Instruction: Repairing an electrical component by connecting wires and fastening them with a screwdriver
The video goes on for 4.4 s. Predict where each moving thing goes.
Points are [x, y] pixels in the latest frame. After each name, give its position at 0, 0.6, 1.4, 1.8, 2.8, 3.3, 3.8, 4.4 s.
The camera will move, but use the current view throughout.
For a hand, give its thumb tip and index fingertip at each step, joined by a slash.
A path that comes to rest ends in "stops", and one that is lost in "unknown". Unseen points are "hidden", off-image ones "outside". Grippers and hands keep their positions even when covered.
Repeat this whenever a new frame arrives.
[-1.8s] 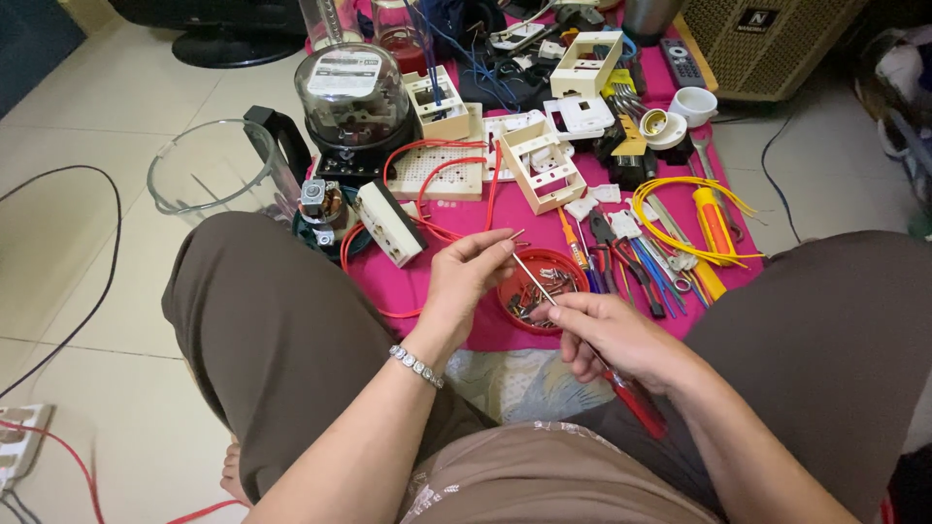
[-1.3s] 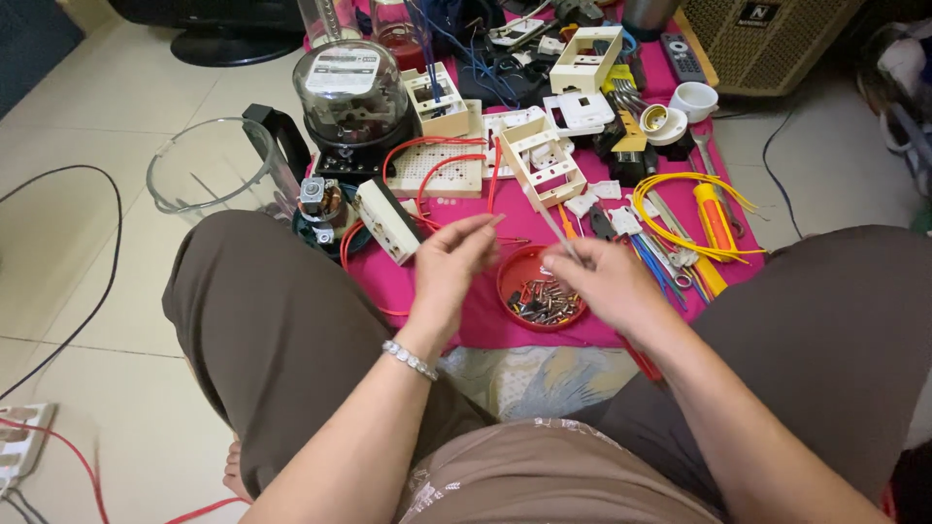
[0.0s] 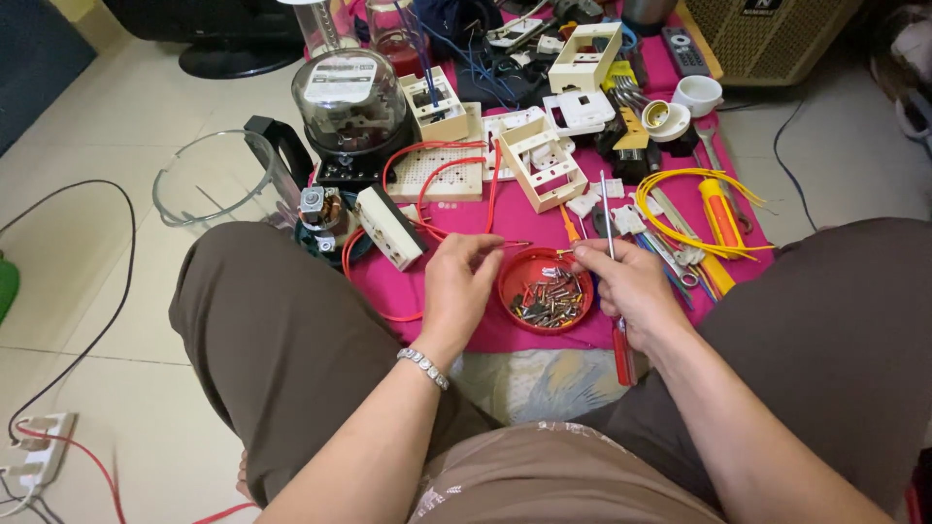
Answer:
red-handled screwdriver: [615, 279] [606, 283] [604, 284] [604, 284] [601, 277] [593, 275] stops
small brass wire connector: [564, 253] [558, 255] [556, 256] [555, 256] [550, 257] [539, 261] stops
left hand: [499, 256]/[503, 243] [520, 266]/[519, 263] [524, 270]/[523, 268] [524, 269]/[523, 269] [523, 269]/[528, 263] [523, 274]/[526, 267] stops
right hand: [579, 251]/[577, 247] [574, 253]/[571, 251] [571, 255]/[568, 252] [570, 256]/[568, 253] [566, 255]/[562, 251] [556, 269]/[552, 258] stops

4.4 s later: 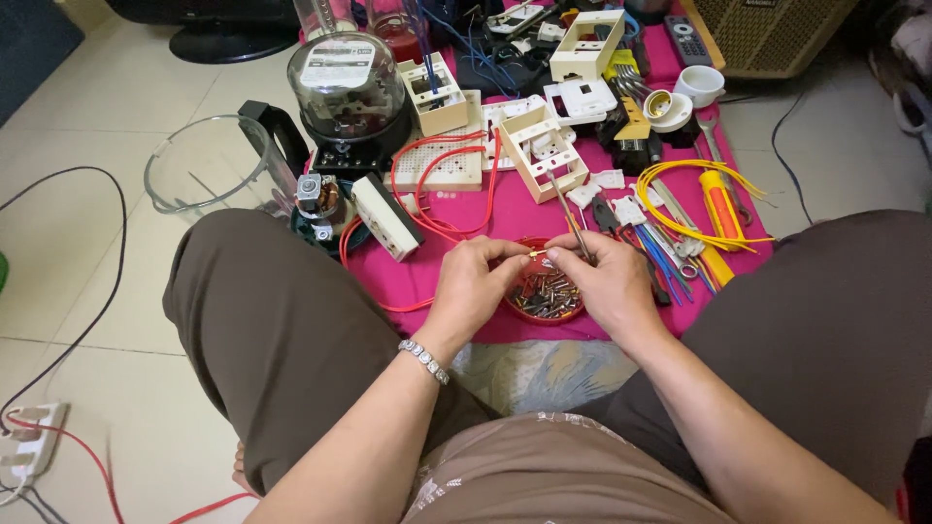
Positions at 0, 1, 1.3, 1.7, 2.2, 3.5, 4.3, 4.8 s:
red wire: [390, 309] [391, 308] [395, 306] [394, 308] [392, 307] [388, 307] [447, 287] [450, 284]
small brass wire connector: [537, 253] [535, 259] [536, 260] [535, 262] [533, 265] [485, 211] [475, 208] [474, 207]
left hand: [522, 266]/[528, 255] [522, 275]/[523, 269] [525, 276]/[524, 269] [524, 278]/[527, 265] [523, 280]/[525, 273] [478, 224]/[481, 216] [467, 210]/[469, 204] [469, 209]/[472, 204]
right hand: [555, 259]/[552, 250] [554, 266]/[545, 258] [551, 268]/[542, 259] [553, 267]/[543, 260] [552, 269]/[544, 263] [571, 265]/[556, 242] [581, 273]/[569, 259] [578, 272]/[566, 259]

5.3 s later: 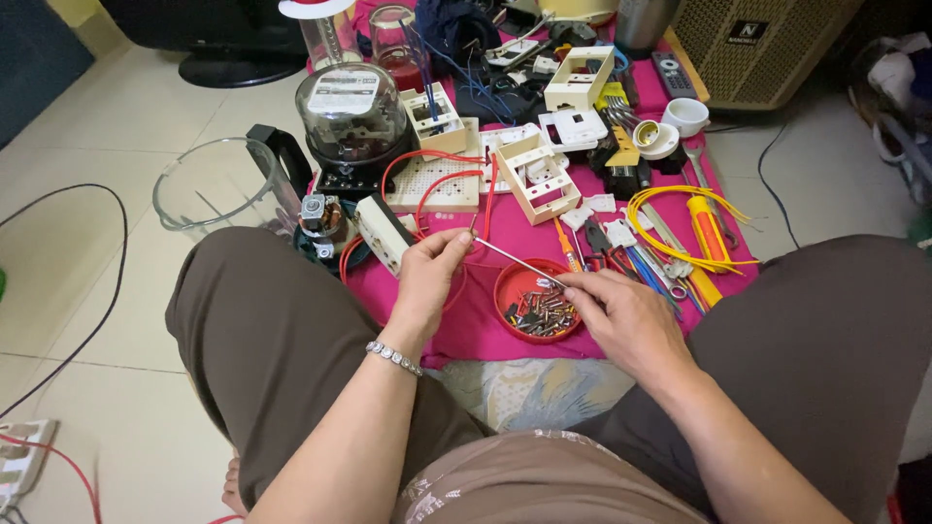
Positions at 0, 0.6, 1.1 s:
red-handled screwdriver: [571, 288] [577, 293] [570, 310]
right hand: [572, 297]/[560, 287] [576, 302]/[578, 299] [575, 313]/[570, 333]

